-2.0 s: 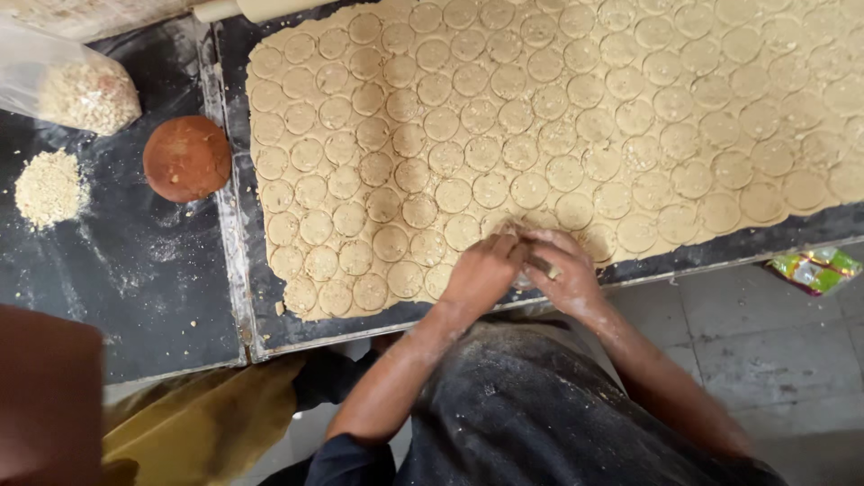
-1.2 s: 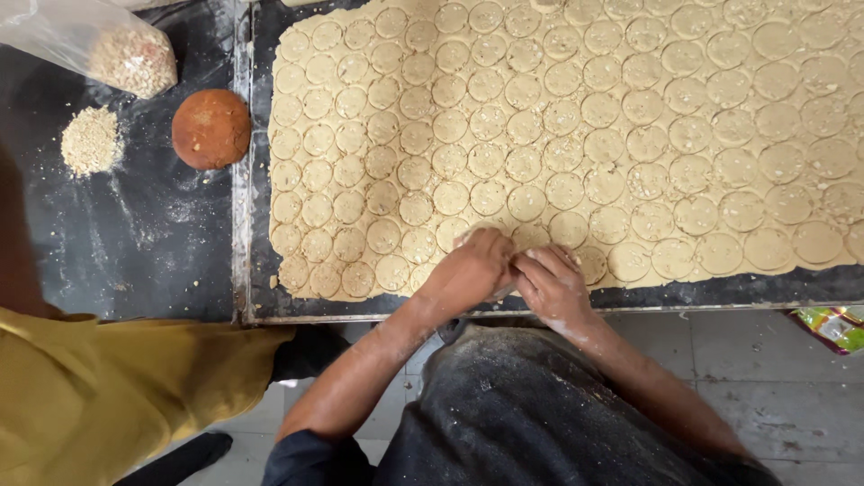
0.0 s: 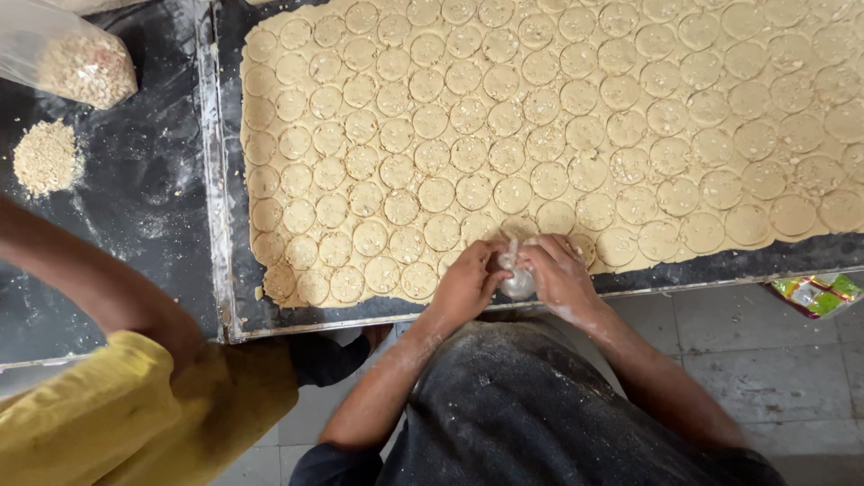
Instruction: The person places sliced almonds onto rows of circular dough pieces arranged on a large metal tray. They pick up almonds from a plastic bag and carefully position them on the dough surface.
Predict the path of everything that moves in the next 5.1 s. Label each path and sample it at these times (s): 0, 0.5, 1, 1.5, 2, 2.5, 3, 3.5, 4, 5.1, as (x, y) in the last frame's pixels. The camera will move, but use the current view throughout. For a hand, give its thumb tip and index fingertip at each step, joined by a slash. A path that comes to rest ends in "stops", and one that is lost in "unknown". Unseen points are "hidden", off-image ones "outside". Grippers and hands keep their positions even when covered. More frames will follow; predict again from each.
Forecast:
open clear plastic bag of sliced almonds: (516, 273) (543, 267) (547, 274) (547, 275) (549, 281) (543, 266) (535, 276) (510, 268) (507, 220) (351, 200)
small clear plastic pouch of nuts: hidden hidden hidden hidden hidden hidden (542, 282) (518, 246) outside hidden
left hand: (508, 276)/(501, 253) (503, 274)/(516, 269) (522, 296)/(528, 284) (536, 288)/(526, 279) (523, 281)/(514, 264) (511, 283)/(538, 266) (518, 297)/(531, 257) (527, 287)/(518, 225) (509, 263)/(520, 244) (416, 238)/(422, 178)
right hand: (528, 265)/(519, 256) (564, 247)/(565, 245) (552, 269)/(549, 260) (575, 251)/(589, 251) (582, 299)/(588, 294) (547, 281)/(542, 265) (567, 295)/(553, 288) (515, 289)/(526, 225) outside (480, 244)/(466, 235)

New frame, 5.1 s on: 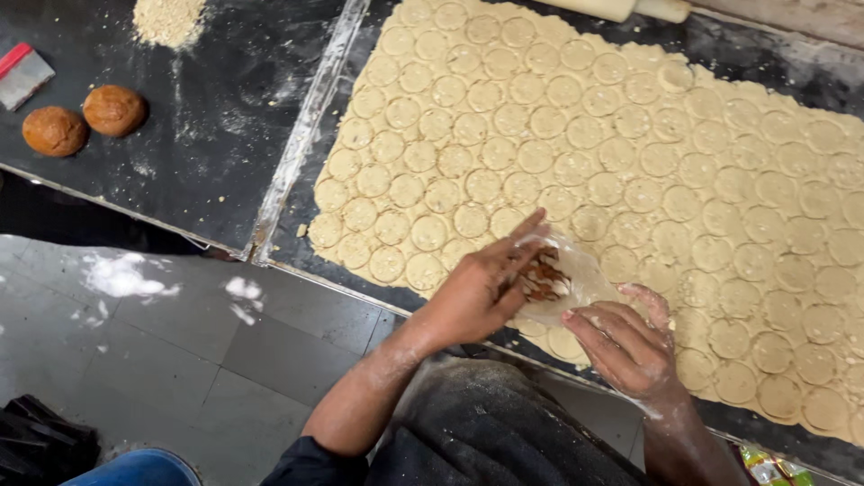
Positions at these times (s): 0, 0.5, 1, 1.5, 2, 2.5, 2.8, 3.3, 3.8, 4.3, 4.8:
open clear plastic bag of sliced almonds: (551, 278) (331, 164) (319, 188) (272, 154) (209, 138) stops
handful of sliced almonds: hidden hidden hidden hidden (399, 246) (432, 274) (438, 278) (424, 284) (409, 305) (411, 297) (427, 281)
left hand: (507, 292)/(542, 239) (381, 243)/(406, 185) (340, 231)/(347, 186) (335, 205)/(334, 186) (400, 214)/(425, 214) (442, 249)/(464, 252) (438, 252)/(454, 253) (420, 259)/(441, 257) (399, 289)/(416, 280) (403, 278)/(422, 266) (421, 263)/(435, 252)
right hand: (563, 325)/(559, 314) (403, 251)/(385, 226) (366, 244)/(367, 241) (365, 207)/(363, 199) (389, 243)/(383, 233) (432, 269)/(419, 254) (438, 257)/(426, 241) (428, 262)/(413, 251) (427, 233)/(426, 228) (431, 241)/(431, 234) (440, 255)/(432, 244)

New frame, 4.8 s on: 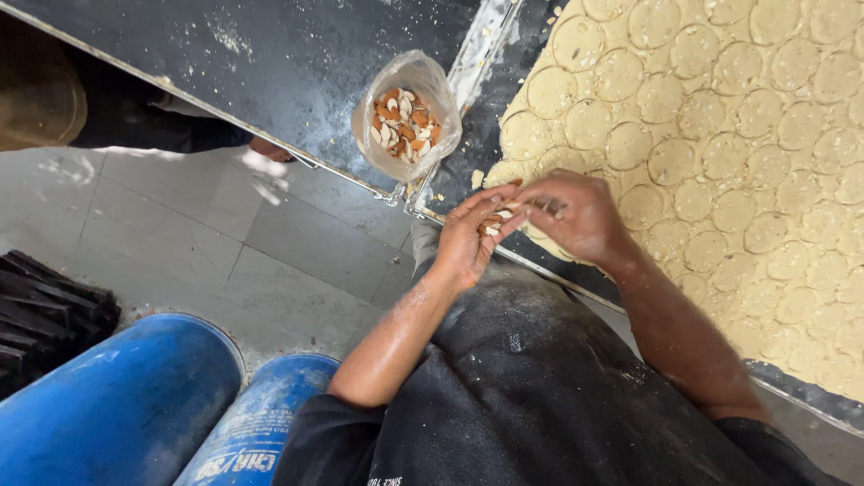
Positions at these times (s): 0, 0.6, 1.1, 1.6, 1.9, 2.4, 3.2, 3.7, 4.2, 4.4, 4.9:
handful of sliced almonds: (495, 221) (500, 220) (508, 211) (514, 219) (516, 222) (518, 214) (528, 213) (534, 194) (551, 178) (550, 169) (558, 159)
almond slice: (527, 217) (552, 263) stops
almond slice: (514, 204) (548, 131) (537, 161) stops
almond slice: hidden hidden hidden hidden (574, 129) (559, 144) (559, 144) (559, 144) hidden hidden hidden
almond slice: hidden hidden hidden hidden hidden hidden (593, 124) (579, 98) stops
almond slice: hidden hidden hidden hidden hidden hidden hidden hidden hidden (619, 89) (622, 53)
left hand: (493, 199)/(512, 190) (493, 197)/(519, 195) (502, 185)/(531, 178) (512, 198)/(531, 186) (516, 206)/(535, 189) (514, 192)/(536, 175) (531, 193)/(551, 178) (537, 173)/(553, 158) (557, 151)/(577, 139) (558, 145)/(579, 130) (562, 133)/(586, 113)
right hand: (527, 206)/(524, 192) (553, 153)/(544, 141) (538, 210)/(533, 187) (554, 200)/(544, 186) (575, 139)/(575, 135) (559, 173)/(549, 150) (596, 132)/(595, 127) (594, 126)/(582, 106) (582, 150)/(572, 142) (616, 82)/(612, 81) (630, 46)/(645, 46)

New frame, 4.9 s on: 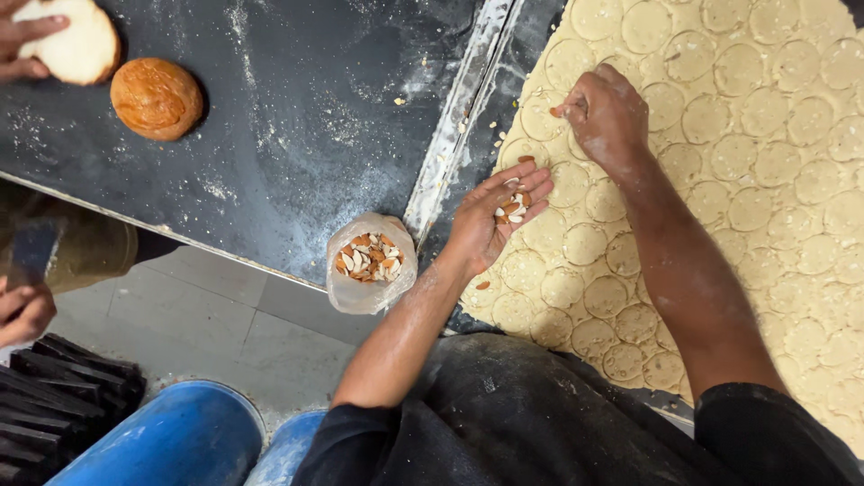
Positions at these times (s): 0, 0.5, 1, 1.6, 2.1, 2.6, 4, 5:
handful of sliced almonds: (513, 207) (518, 200) (514, 189) (528, 166) (527, 179) (531, 174) (531, 200) (522, 202)
almond slice: (555, 112) (550, 142) stops
almond slice: hidden hidden (573, 85) (599, 114) stops
left hand: (512, 184)/(532, 165) (513, 177)/(535, 166) (522, 194)/(532, 167) (542, 158)/(551, 134) (519, 162)/(552, 138) (521, 152)/(551, 134) (518, 179)/(551, 156) (553, 203)/(554, 189)
right hand: (564, 106)/(576, 105) (534, 185)/(527, 171) (580, 80)/(580, 72) (560, 154)/(553, 137) (625, 55)/(623, 50) (592, 100)/(595, 100) (613, 57)/(608, 64) (699, 45)/(696, 37)

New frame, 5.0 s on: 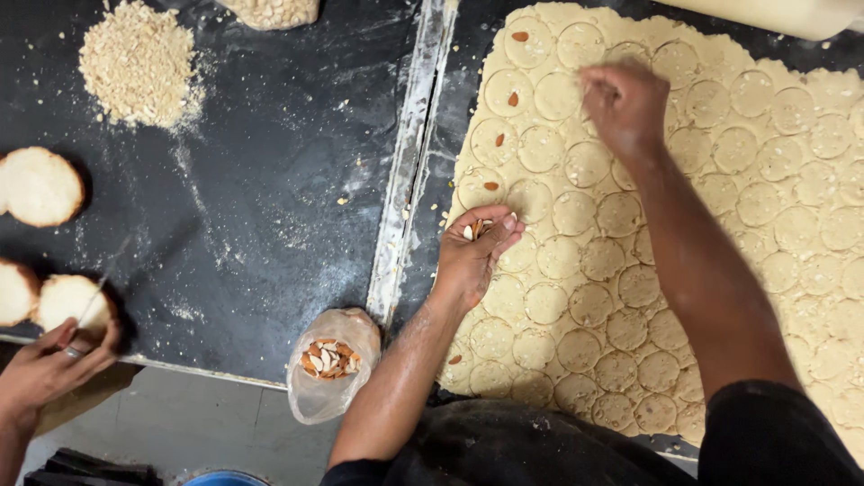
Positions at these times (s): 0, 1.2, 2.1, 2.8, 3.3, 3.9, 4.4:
handful of sliced almonds: (479, 229) (482, 230) (489, 242) (477, 252) (468, 282) (456, 293) (451, 288)
almond slice: (582, 76) (556, 52) stops
almond slice: hidden (544, 162) (536, 93) stops
almond slice: hidden hidden hidden (528, 152) (507, 127) stops
almond slice: hidden hidden hidden hidden hidden (495, 225) (505, 170)
left hand: (506, 224)/(505, 213) (477, 212)/(494, 205) (480, 213)/(504, 204) (469, 232)/(491, 218) (458, 253)/(482, 248) (470, 282)/(477, 277) (467, 277)/(470, 270)
right hand: (586, 72)/(580, 67) (547, 157)/(547, 154) (509, 236)/(503, 221) (526, 149)/(539, 145) (478, 275)/(465, 259) (501, 236)/(499, 232) (519, 184)/(514, 175)

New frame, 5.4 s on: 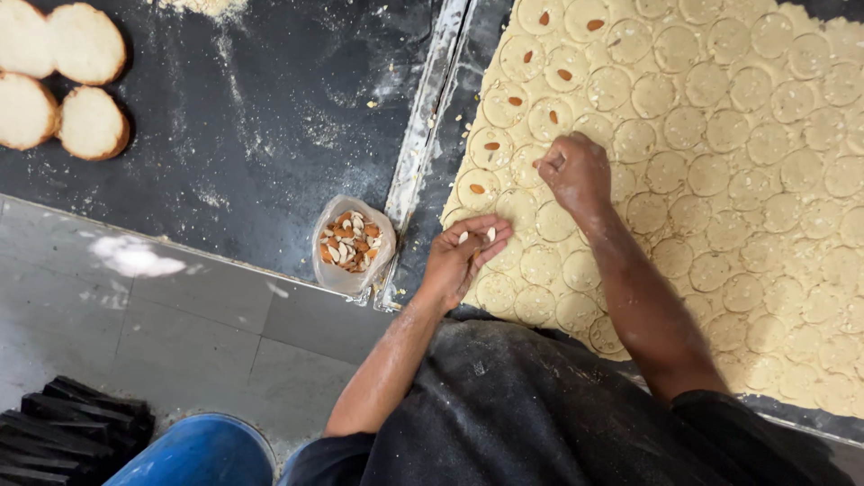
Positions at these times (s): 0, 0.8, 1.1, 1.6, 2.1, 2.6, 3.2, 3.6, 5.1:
handful of sliced almonds: (475, 239) (471, 273) (465, 274) (460, 289) (447, 269) (450, 276) (464, 298) (468, 289) (466, 292)
almond slice: (536, 163) (534, 128) stops
almond slice: hidden (525, 182) (515, 166) stops
almond slice: hidden hidden hidden hidden (488, 201) (516, 206) stops
almond slice: hidden hidden hidden hidden hidden hidden hidden (523, 255) (502, 253)
left hand: (484, 237)/(497, 219) (469, 250)/(493, 245) (470, 252)/(482, 253) (467, 266)/(476, 280) (448, 270)/(460, 254) (446, 255)/(469, 249) (479, 281)/(489, 287) (474, 285)/(483, 277) (475, 274)/(492, 268)
right hand: (536, 162)/(552, 164) (525, 194)/(522, 185) (515, 209)/(508, 194) (475, 278)/(471, 268) (494, 202)/(498, 201) (488, 245)/(492, 233) (496, 295)/(495, 285) (524, 261)/(525, 258) (527, 282)/(528, 272)

